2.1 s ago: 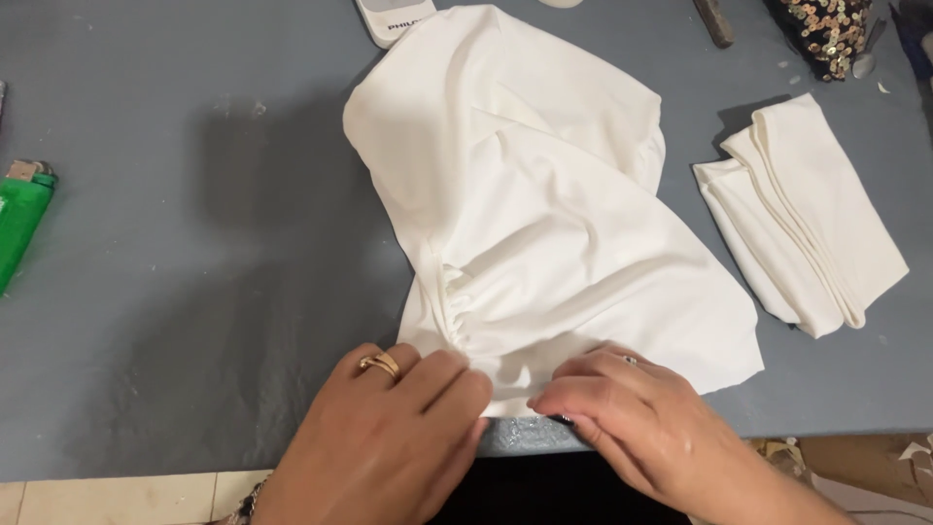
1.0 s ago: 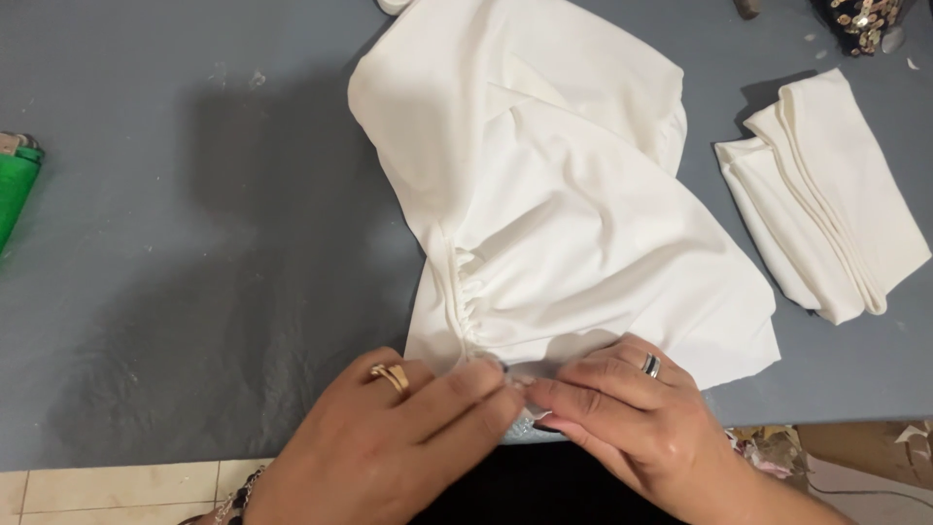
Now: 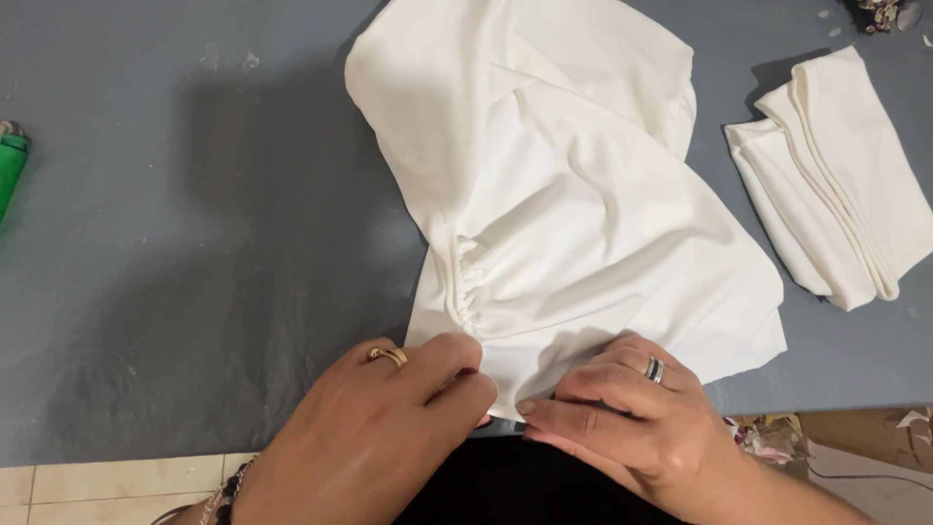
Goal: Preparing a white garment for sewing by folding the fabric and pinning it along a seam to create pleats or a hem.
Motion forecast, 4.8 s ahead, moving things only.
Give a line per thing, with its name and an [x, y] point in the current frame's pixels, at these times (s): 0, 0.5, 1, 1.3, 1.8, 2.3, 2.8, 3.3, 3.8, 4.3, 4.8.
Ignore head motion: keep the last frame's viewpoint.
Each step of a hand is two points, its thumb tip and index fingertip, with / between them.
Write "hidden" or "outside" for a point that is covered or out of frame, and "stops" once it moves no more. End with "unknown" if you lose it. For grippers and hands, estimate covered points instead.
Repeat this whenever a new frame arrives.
white gathered garment: [548, 194] [550, 198] [552, 198] [558, 196] [556, 201] [552, 221] [545, 226] [544, 202] [547, 205] [561, 205] [557, 211]
left hand: [457, 411]/[454, 420] [471, 403]/[452, 412] [471, 394]/[448, 402] [475, 367]/[443, 399] [415, 401]/[441, 371] [381, 408]/[408, 395] [428, 421]/[451, 417] [399, 409]/[420, 416] [420, 387]/[427, 397] [497, 471]/[500, 407] [530, 464]/[532, 403]
right hand: [533, 433]/[530, 409] [526, 429]/[542, 397] [547, 412]/[553, 398] [555, 403]/[543, 398] [564, 404]/[499, 401] [563, 409]/[481, 399] [555, 411]/[483, 406] [549, 410]/[518, 411] [560, 417]/[493, 409] [550, 416]/[527, 395] [559, 419]/[564, 401]

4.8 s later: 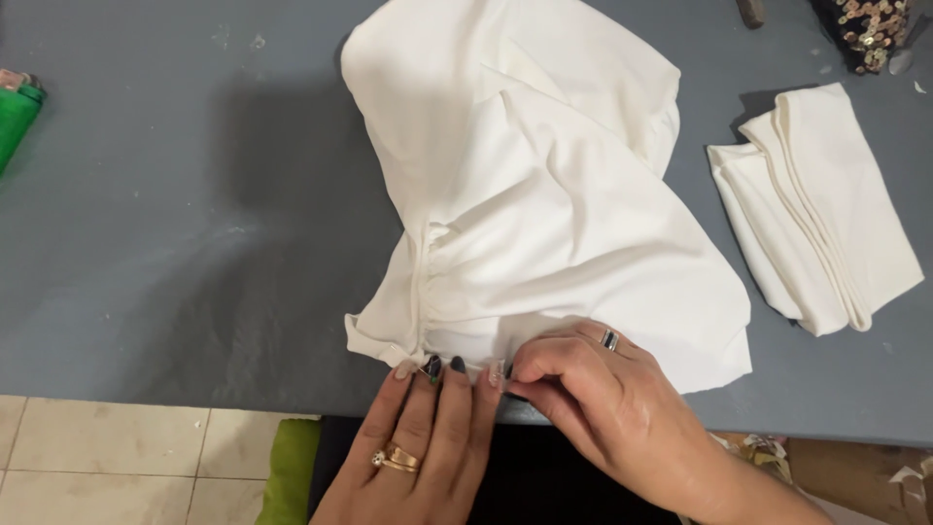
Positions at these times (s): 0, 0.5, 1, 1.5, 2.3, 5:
white gathered garment: [532, 190] [521, 194] [515, 197] [534, 187] [534, 181] hidden
left hand: [484, 426]/[493, 370] [475, 439]/[484, 380] [467, 433]/[473, 401] [422, 376]/[428, 382] [429, 344]/[424, 344] unknown
right hand: [519, 391]/[524, 372] [541, 407]/[527, 382] [517, 419]/[508, 391] [512, 403]/[505, 385] [536, 392]/[493, 374] outside

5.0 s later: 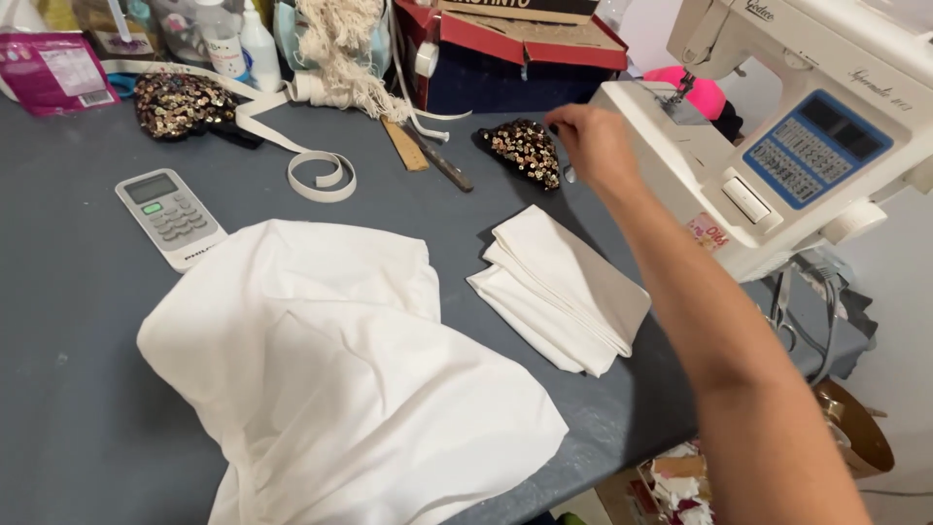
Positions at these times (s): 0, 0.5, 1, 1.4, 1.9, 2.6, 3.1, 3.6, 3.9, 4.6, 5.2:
white-headed sewing pin: hidden hidden hidden [385, 524] outside outside outside outside outside hidden hidden
right hand: [566, 125]/[547, 120] [553, 121]/[544, 119] [524, 337]/[547, 391] outside/[402, 523] outside/[415, 524] outside outside outside outside [419, 524]/[403, 522] outside

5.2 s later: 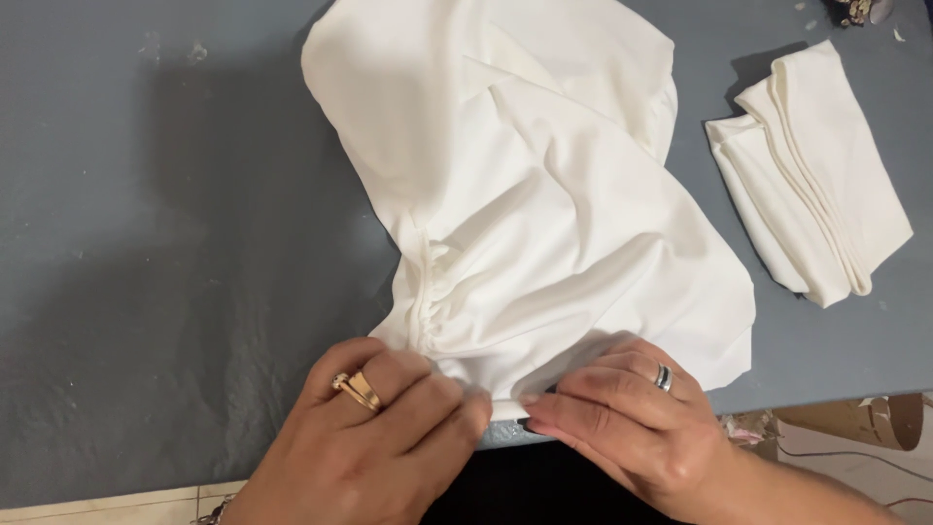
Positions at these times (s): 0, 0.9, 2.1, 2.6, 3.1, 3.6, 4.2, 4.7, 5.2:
white gathered garment: [520, 185] [525, 186] [523, 207] [520, 201] [529, 197] [536, 194] [542, 192] [533, 199] [520, 214]
white-headed sewing pin: hidden [571, 404] hidden [503, 404] [511, 398] [525, 395] [542, 393] [503, 414] [503, 414]
left hand: [462, 404]/[470, 415] [465, 375]/[428, 396] [476, 462]/[506, 405] [464, 443]/[477, 402] [463, 414]/[450, 405] [551, 438]/[557, 396] [536, 418]/[531, 407] [445, 464]/[450, 412] [432, 483]/[437, 441]
right hand: [529, 415]/[534, 405] [550, 406]/[557, 396] [597, 474]/[579, 465] [542, 412]/[522, 402] [542, 405]/[526, 396] [541, 400]/[541, 398] [566, 390]/[555, 384] [571, 433]/[565, 386] [591, 439]/[582, 409]

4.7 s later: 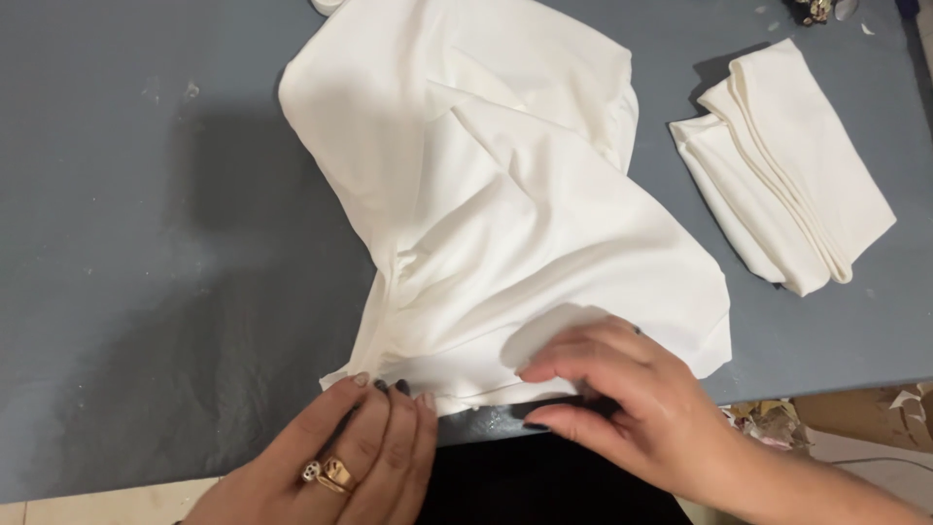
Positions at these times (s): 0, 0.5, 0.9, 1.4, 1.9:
left hand: [413, 450]/[420, 403] [406, 471]/[408, 430] [446, 421]/[482, 393] [479, 422]/[498, 405] [489, 406]/[494, 419]
right hand: [539, 420]/[531, 375] [561, 427]/[549, 397] [571, 410]/[546, 396] [562, 452]/[562, 394] [645, 404]/[642, 376]

